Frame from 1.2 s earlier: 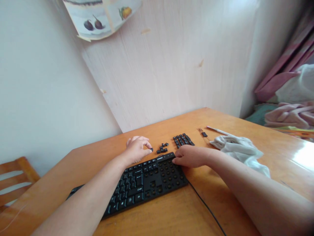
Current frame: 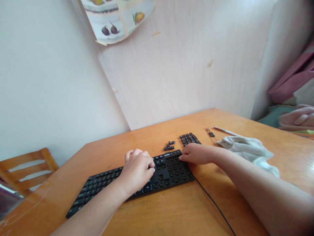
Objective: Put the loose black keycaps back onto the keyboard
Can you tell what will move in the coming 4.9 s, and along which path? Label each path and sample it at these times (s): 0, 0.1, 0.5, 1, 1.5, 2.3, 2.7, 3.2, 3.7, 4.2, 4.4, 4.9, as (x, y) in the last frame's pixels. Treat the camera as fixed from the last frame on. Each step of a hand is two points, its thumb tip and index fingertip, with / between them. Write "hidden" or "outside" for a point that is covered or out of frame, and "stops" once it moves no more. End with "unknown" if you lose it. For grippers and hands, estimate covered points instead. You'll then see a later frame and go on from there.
left hand: (151, 169)/(153, 171) (151, 168)/(153, 173) (152, 176)/(156, 175) (153, 177)/(156, 177) (148, 175)/(155, 176) (164, 144)/(168, 144) (165, 141)/(170, 143) (166, 140)/(167, 141) (170, 141)/(169, 141) (164, 139)/(163, 139) stops

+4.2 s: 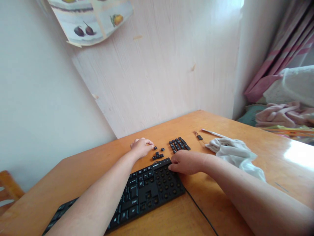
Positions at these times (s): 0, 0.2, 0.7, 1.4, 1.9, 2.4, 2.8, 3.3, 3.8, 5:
small black keycap: (155, 147) (156, 148) (155, 148) (142, 166) (147, 181) stops
left hand: (153, 147)/(152, 147) (154, 149)/(153, 147) (155, 149)/(154, 148) (141, 167)/(141, 166) (143, 183)/(144, 182) (143, 182)/(145, 185) (144, 187)/(147, 190) (144, 191)/(150, 186) (136, 187)/(147, 182) (159, 150)/(159, 151)

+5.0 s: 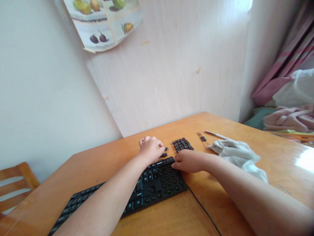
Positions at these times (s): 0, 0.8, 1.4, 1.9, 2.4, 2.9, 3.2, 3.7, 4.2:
small black keycap: (166, 149) (162, 146) (160, 152) (163, 155) (162, 154) (161, 153) (161, 152) (136, 156) (134, 157)
left hand: (163, 149)/(162, 150) (162, 147)/(162, 147) (158, 153)/(158, 154) (160, 154)/(162, 155) (163, 157)/(163, 157) (161, 156)/(163, 157) (158, 152)/(158, 152) (133, 158)/(135, 156) (132, 158)/(132, 157)
right hand: (173, 166)/(180, 169) (173, 166)/(179, 169) (173, 166)/(181, 170) (174, 166)/(180, 170) (173, 166)/(180, 170) (173, 167)/(180, 170) (171, 166)/(181, 168) (170, 153)/(177, 158) (137, 163)/(137, 152)

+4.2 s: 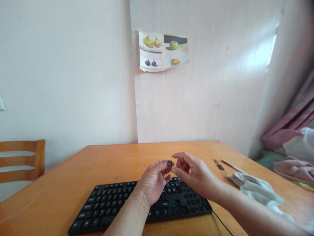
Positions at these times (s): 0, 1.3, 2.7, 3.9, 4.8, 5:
small black keycap: (170, 163) (172, 169) stops
left hand: (168, 164)/(168, 163) (170, 165)/(172, 169) (172, 165)/(176, 168) (172, 166)/(174, 168) stops
right hand: (175, 170)/(173, 160) (174, 174)/(172, 170) (176, 174)/(177, 170) stops

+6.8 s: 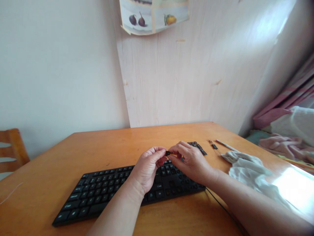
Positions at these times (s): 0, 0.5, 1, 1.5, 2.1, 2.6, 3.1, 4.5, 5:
small black keycap: (167, 153) (174, 164) (175, 169) (174, 170) stops
left hand: (166, 150)/(165, 151) (159, 147)/(159, 150) (158, 148)/(158, 151) (161, 151)/(161, 154) (164, 155)/(164, 159) (169, 170)/(172, 173) (169, 171)/(172, 176) (165, 176)/(173, 179) (167, 178)/(174, 182)
right hand: (171, 157)/(169, 154) (176, 166)/(175, 166) (178, 171)/(177, 171) (177, 173)/(176, 172) (176, 173)/(177, 173) (176, 172)/(176, 173) (177, 171)/(177, 172) (184, 178)/(181, 180) (183, 182)/(179, 181)

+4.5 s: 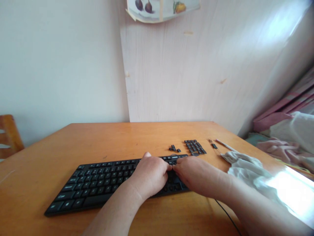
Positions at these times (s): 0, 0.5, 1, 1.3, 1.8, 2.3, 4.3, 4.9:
left hand: (164, 172)/(172, 175) (165, 174)/(172, 178) (159, 159)/(162, 163) (155, 158)/(157, 161) (156, 159)/(156, 162) (156, 160)/(157, 159) unknown
right hand: (182, 175)/(179, 177) (181, 179)/(177, 178) (181, 168)/(181, 173) (179, 171)/(179, 176) (178, 164)/(179, 168) (185, 145)/(182, 148) (171, 159)/(175, 162) (173, 153)/(176, 157)

